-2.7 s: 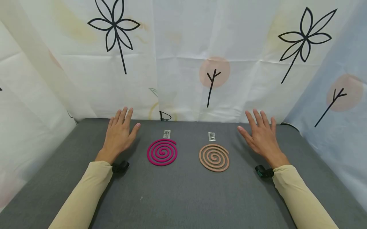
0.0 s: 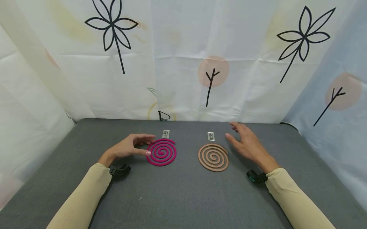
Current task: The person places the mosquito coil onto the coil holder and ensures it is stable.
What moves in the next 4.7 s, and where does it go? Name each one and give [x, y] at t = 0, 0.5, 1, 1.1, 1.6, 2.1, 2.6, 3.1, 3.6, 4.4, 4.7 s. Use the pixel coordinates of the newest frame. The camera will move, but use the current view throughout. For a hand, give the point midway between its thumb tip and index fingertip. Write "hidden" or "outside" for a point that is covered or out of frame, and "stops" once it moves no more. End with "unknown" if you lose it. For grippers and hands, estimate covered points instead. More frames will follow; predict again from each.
right hand: [229, 129] [226, 129] [211, 130] [206, 131] [181, 137] [167, 145] [168, 147] [168, 150] stops

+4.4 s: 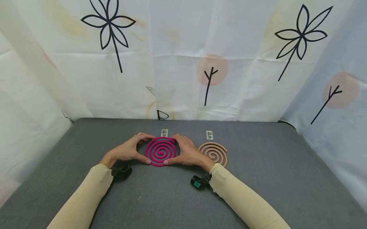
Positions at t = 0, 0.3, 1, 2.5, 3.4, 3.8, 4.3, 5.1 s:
magenta spiral mosquito coil: [161, 151] [161, 152] [160, 151] [159, 148] [160, 147] [160, 146] [160, 142] [165, 134]
left hand: [152, 150] [152, 149] [151, 143] [150, 140] [151, 144] [151, 144] [152, 140] [156, 131]
right hand: [167, 149] [167, 150] [166, 149] [169, 141] [169, 139] [168, 142] [169, 138] [172, 132]

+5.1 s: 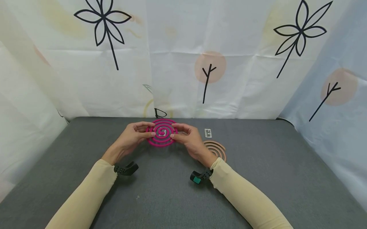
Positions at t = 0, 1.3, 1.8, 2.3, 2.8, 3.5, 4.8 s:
right hand: [170, 131] [167, 124] [166, 126] stops

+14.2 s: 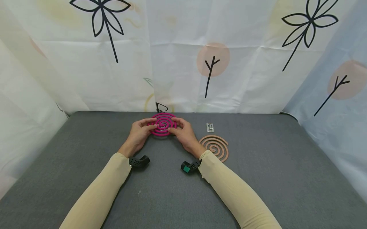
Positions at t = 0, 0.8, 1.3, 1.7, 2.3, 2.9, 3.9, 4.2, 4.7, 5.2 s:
left hand: [156, 122] [155, 122] [155, 122] [154, 122] [151, 122] [141, 117] [177, 122] [188, 130] [197, 142] [202, 147]
right hand: [168, 124] [168, 124] [168, 123] [168, 123] [171, 122] [180, 117] [202, 113] [217, 120] [225, 129] [224, 132]

